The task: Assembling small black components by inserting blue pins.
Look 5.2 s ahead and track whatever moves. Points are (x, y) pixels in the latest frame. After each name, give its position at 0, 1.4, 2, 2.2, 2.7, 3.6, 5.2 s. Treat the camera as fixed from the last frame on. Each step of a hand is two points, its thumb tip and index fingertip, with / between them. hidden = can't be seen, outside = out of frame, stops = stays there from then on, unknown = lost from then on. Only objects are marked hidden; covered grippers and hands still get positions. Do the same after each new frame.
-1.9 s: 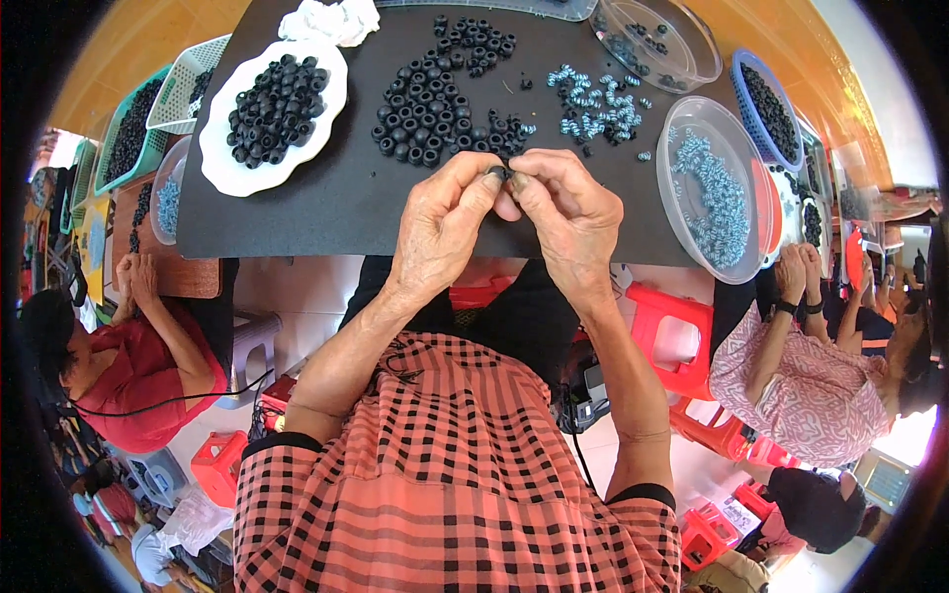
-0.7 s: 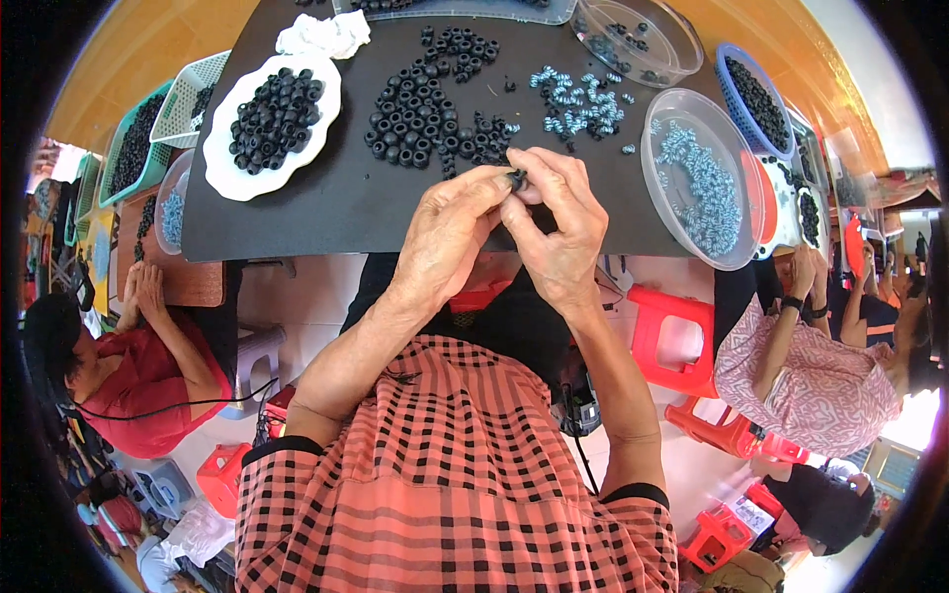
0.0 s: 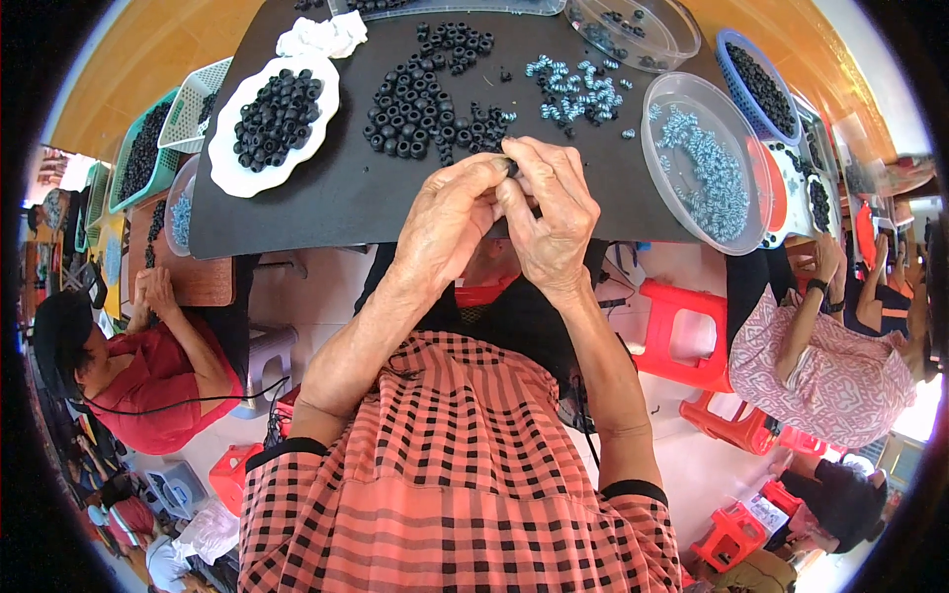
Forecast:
black round bead component: (510, 168) (518, 164) (520, 167) (518, 168) (521, 171) (543, 168) hidden
left hand: (489, 166)/(510, 167) (495, 166)/(519, 158) (500, 163)/(525, 171) (499, 167)/(525, 169) (504, 160)/(528, 171) (509, 170)/(532, 200) (492, 166)/(511, 163)
right hand: (510, 181)/(512, 143) (509, 180)/(516, 140) (507, 185)/(517, 147) (512, 180)/(523, 147) (513, 180)/(524, 154) (533, 179)/(545, 155) (502, 108)/(492, 87)

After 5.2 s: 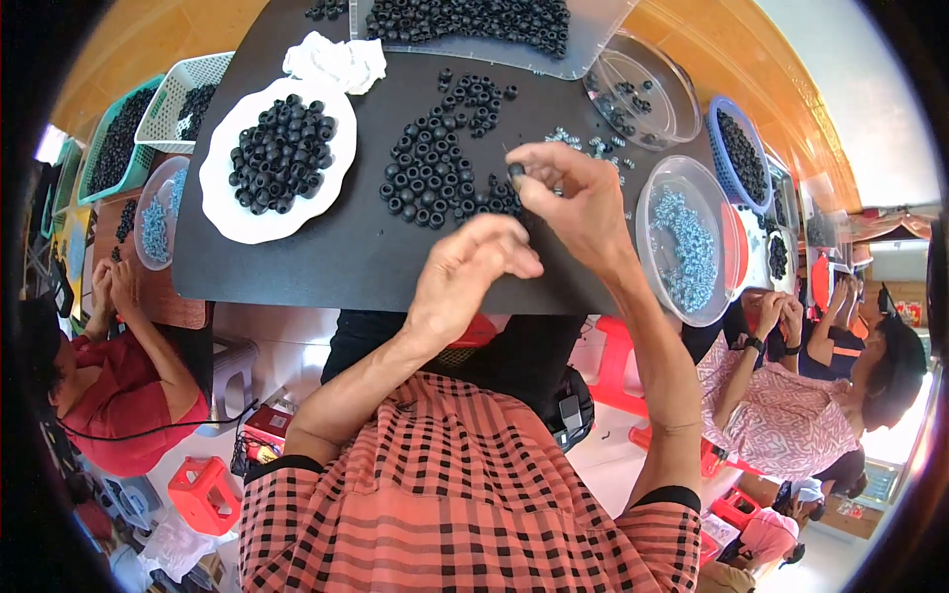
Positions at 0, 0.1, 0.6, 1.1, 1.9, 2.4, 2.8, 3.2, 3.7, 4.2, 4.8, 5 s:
black round bead component: (516, 172) (513, 201) (523, 243) (529, 254) (526, 258) (527, 258) (513, 255) stops
left hand: (508, 244)/(525, 242) (491, 221)/(506, 210) (517, 250)/(526, 235) (523, 261)/(530, 250) (522, 264)/(530, 258) (522, 263)/(528, 259) (508, 260)/(519, 252) stops
right hand: (523, 185)/(516, 161) (518, 212)/(511, 190) (537, 248)/(531, 246) (602, 160)/(598, 150) (586, 177)/(580, 167) (624, 177)/(620, 161) (702, 220)/(699, 207) (679, 241)/(674, 230) (676, 238)/(671, 230) (675, 262)/(674, 252) (663, 256)/(660, 245) (695, 250)/(693, 241)

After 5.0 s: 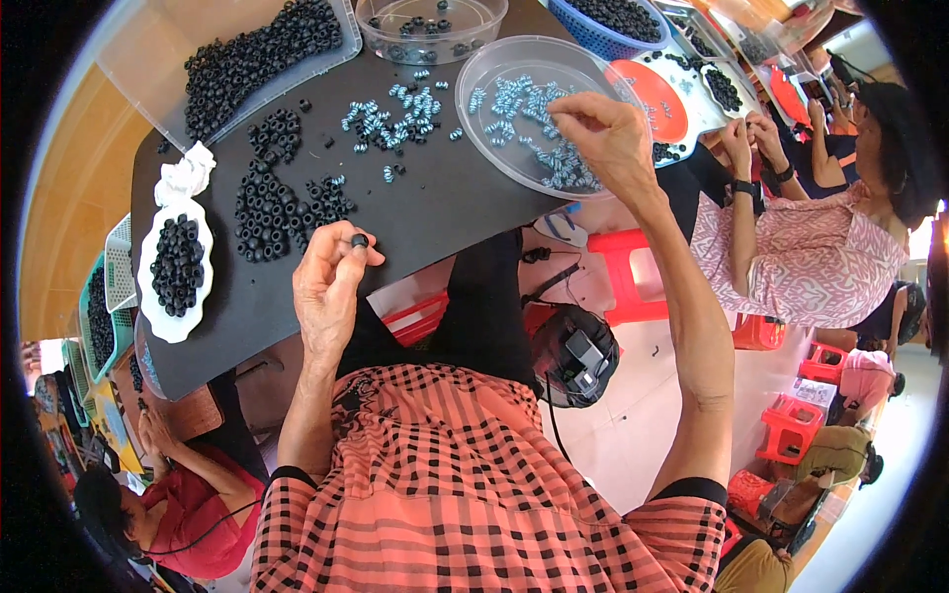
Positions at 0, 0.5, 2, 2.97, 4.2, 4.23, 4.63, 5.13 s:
right hand: (563, 121)/(557, 112) (561, 160)/(555, 155) (581, 109)/(568, 105) (566, 124)/(549, 121) (559, 144)/(544, 137) (561, 144)/(547, 137) (513, 130)/(498, 116) (573, 128)/(569, 121)

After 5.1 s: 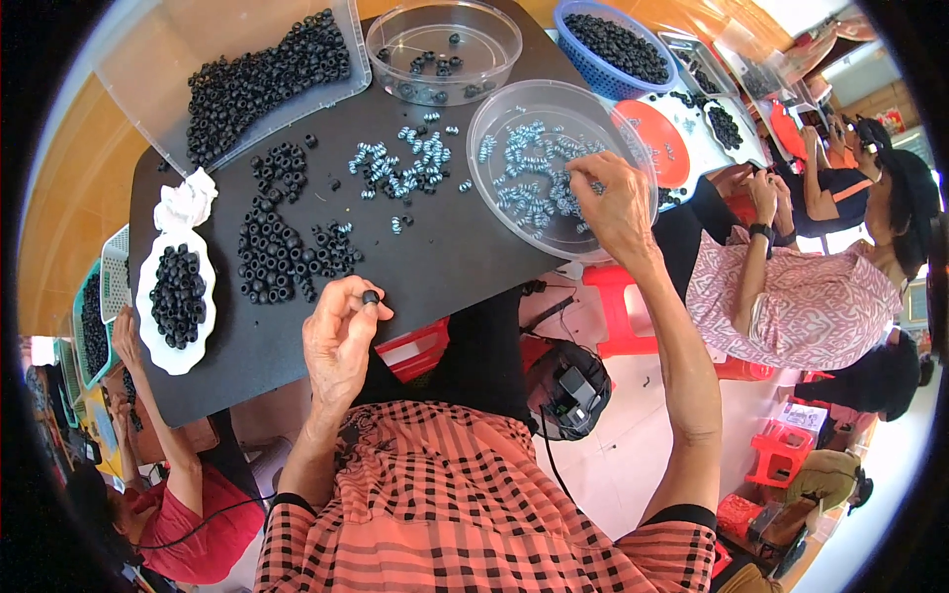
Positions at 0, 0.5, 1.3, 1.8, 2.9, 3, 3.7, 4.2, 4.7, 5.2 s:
black round bead component: (369, 296) (372, 298) (376, 303) (366, 293) (336, 282) (327, 282) (329, 281) (329, 280) (342, 284) (339, 287)
blue ribbed pin: hidden hidden hidden (445, 170) (336, 290) (331, 288) (335, 283) (337, 280) hidden hidden
left hand: (368, 305)/(371, 290) (373, 307)/(374, 291) (376, 313)/(379, 298) (365, 301)/(368, 288) (331, 293)/(336, 282) (327, 287)/(330, 276) (338, 306)/(340, 295) (327, 287)/(337, 278) (342, 293)/(348, 285) (340, 292)/(345, 284)
right hand: (580, 178)/(577, 170) (505, 164)/(492, 147) (525, 121)/(523, 117) (455, 178)/(451, 157) (351, 291)/(334, 283) (347, 292)/(333, 284) (341, 307)/(330, 303) (349, 287)/(339, 275) (353, 287)/(350, 276) (351, 293)/(347, 284)

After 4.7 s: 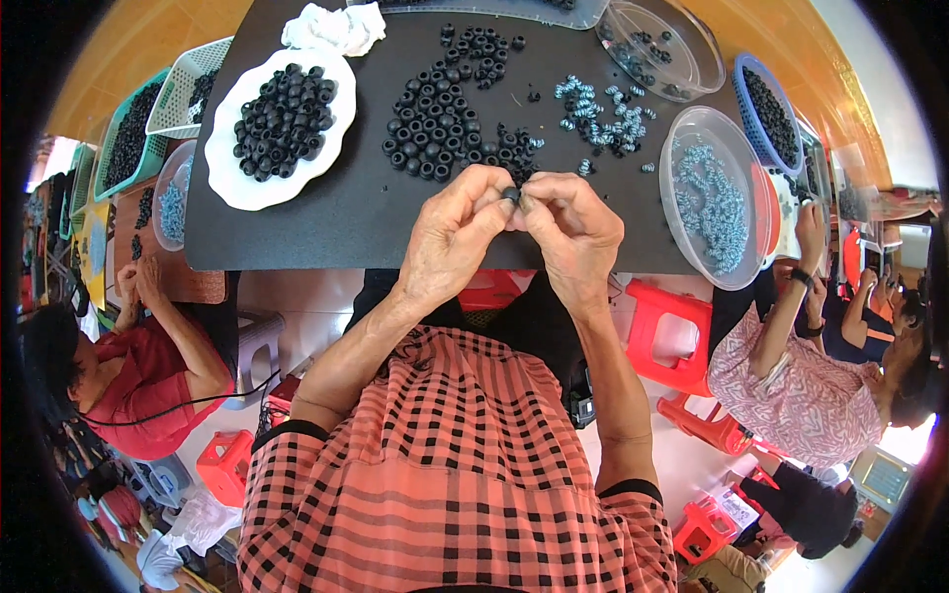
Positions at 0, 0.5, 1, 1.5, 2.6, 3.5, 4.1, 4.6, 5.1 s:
left hand: (505, 202)/(510, 197) (505, 201)/(511, 195) (502, 207)/(514, 196) (486, 196)/(502, 181) (487, 188)/(501, 181) (506, 201)/(518, 192) stops
right hand: (524, 203)/(530, 191) (520, 207)/(525, 197) (524, 206)/(521, 193) (549, 122)/(545, 105) (530, 184)/(527, 170) (536, 205)/(533, 193) (536, 197)/(534, 191) (537, 192)/(532, 176) (534, 195)/(525, 180)

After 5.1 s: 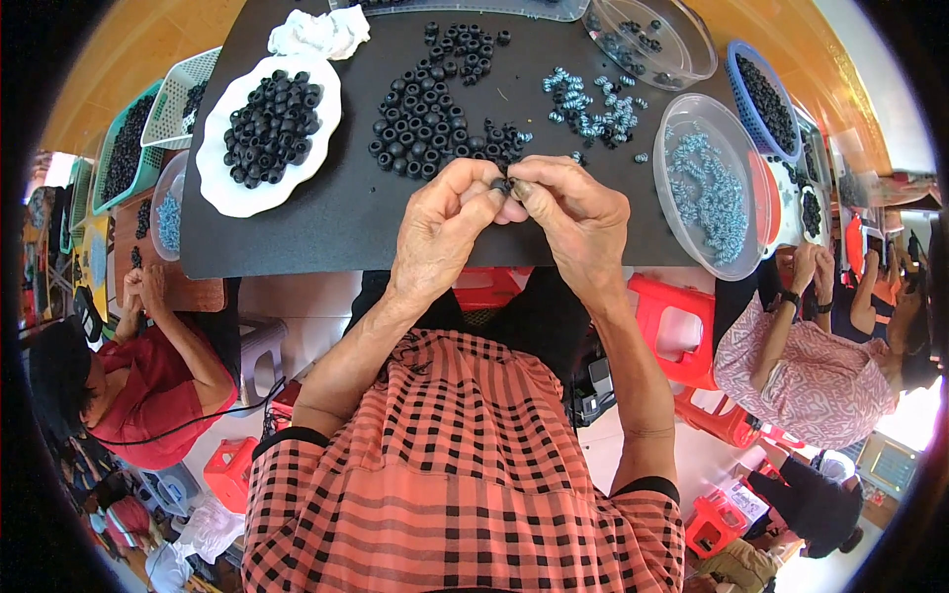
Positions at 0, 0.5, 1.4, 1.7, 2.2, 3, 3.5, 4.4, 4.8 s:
black round bead component: (500, 185) (502, 184) (513, 194) (518, 196) (516, 201) (682, 34) hidden hidden hidden
black round bead component: hidden hidden hidden hidden hidden hidden hidden (514, 160) (531, 183)
left hand: (495, 191)/(506, 184) (499, 193)/(508, 187) (500, 192)/(523, 184) (502, 196)/(527, 187) (496, 195)/(520, 187) (503, 196)/(514, 202) (511, 209)/(523, 210) (482, 158)/(512, 156) (516, 182)/(536, 176)
right hand: (523, 188)/(514, 174) (515, 192)/(508, 169) (521, 208)/(520, 177) (514, 218)/(520, 177) (510, 210)/(511, 179) (667, 44)/(671, 39) (574, 32)/(569, 24) (520, 175)/(522, 136) (541, 197)/(546, 179)

